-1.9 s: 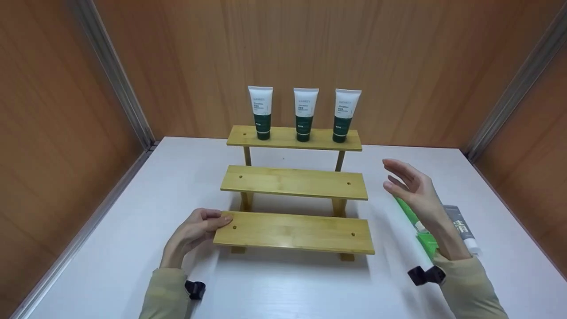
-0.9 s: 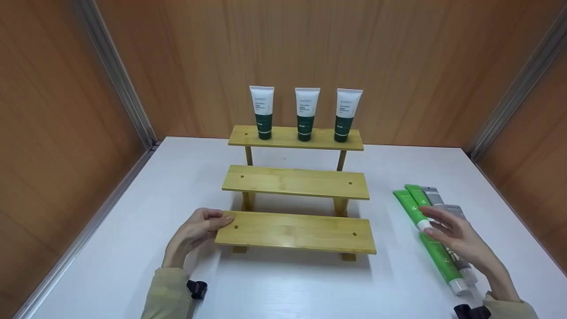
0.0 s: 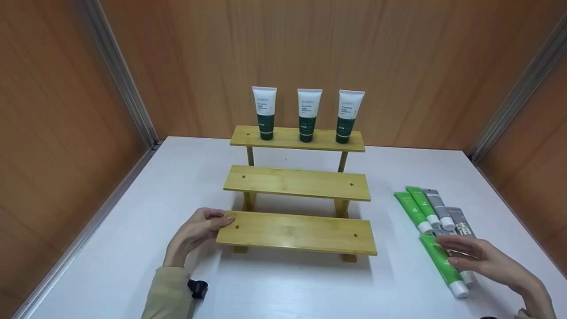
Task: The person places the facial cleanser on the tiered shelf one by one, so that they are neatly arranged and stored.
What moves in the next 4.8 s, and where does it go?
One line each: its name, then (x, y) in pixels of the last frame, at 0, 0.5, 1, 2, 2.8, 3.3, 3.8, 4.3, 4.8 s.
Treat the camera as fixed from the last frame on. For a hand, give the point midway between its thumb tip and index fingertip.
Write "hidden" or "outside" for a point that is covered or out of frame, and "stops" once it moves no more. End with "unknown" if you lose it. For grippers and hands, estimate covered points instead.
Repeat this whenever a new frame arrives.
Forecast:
bright green cleanser tube: (442, 262) (441, 262) (436, 263) (430, 262) (428, 264) (426, 259) (426, 249) (422, 240) (418, 231)
right hand: (438, 249) (435, 256) (431, 256) (426, 259) (422, 262) (420, 259) (420, 250) (417, 239) (414, 230)

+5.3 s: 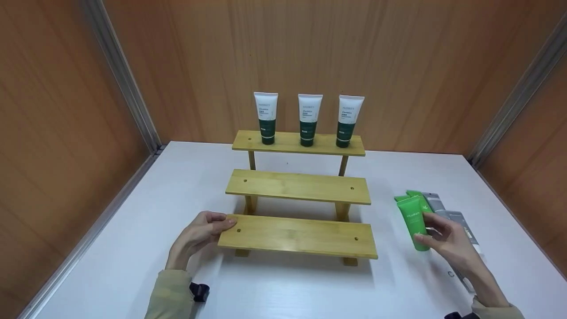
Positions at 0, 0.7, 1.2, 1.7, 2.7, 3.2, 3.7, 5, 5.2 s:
bright green cleanser tube: (415, 224) (411, 214) (410, 207) (404, 200) (389, 188) (373, 181) (359, 176) (328, 162) (323, 160)
right hand: (412, 224) (407, 214) (404, 208) (399, 200) (382, 188) (367, 182) (353, 176) (322, 161) (317, 160)

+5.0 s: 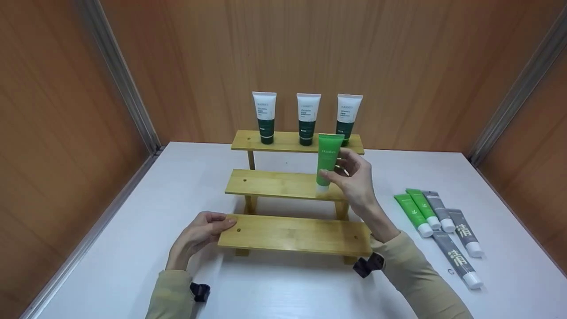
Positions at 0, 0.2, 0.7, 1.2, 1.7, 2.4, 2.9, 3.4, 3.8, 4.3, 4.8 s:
bright green cleanser tube: (327, 161) (322, 159) (301, 157) (282, 155) (267, 154) (263, 156) stops
right hand: (321, 161) (316, 159) (295, 158) (277, 155) (262, 155) (258, 157) (257, 155) (259, 157) (275, 163) (316, 189) (377, 202)

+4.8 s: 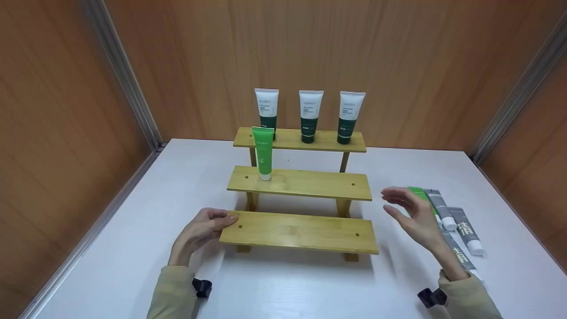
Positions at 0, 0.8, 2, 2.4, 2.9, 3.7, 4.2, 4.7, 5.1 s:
bright green cleanser tube: (413, 211) (413, 211) (414, 213) (412, 218) (414, 224) (412, 223) stops
right hand: (379, 199) (415, 215) (413, 224) (413, 226) (416, 227) (414, 224) (411, 223) stops

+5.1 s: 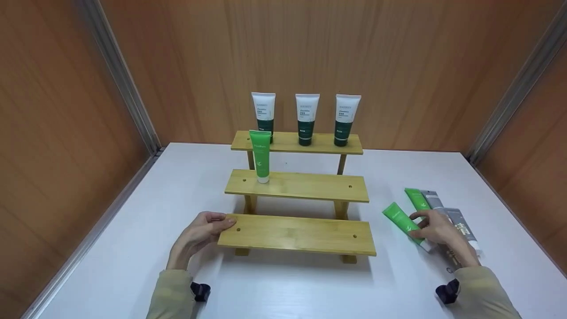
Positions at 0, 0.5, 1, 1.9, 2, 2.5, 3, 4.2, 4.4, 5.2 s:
bright green cleanser tube: (406, 223) (405, 222) (405, 216) (404, 205) (404, 203) (403, 198) (400, 191) (375, 172) (370, 169) (345, 163)
right hand: (407, 226) (407, 225) (407, 219) (404, 209) (404, 208) (400, 202) (394, 194) (368, 179) (363, 175) (336, 168)

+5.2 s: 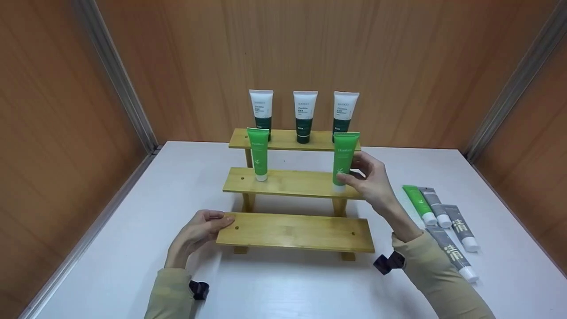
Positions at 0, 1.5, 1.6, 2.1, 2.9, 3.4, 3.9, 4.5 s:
bright green cleanser tube: (343, 160) (310, 159) (309, 158) (305, 157) stops
right hand: (335, 165) (303, 162) (302, 162) (299, 160) (297, 160) (297, 159) (297, 160) (307, 164)

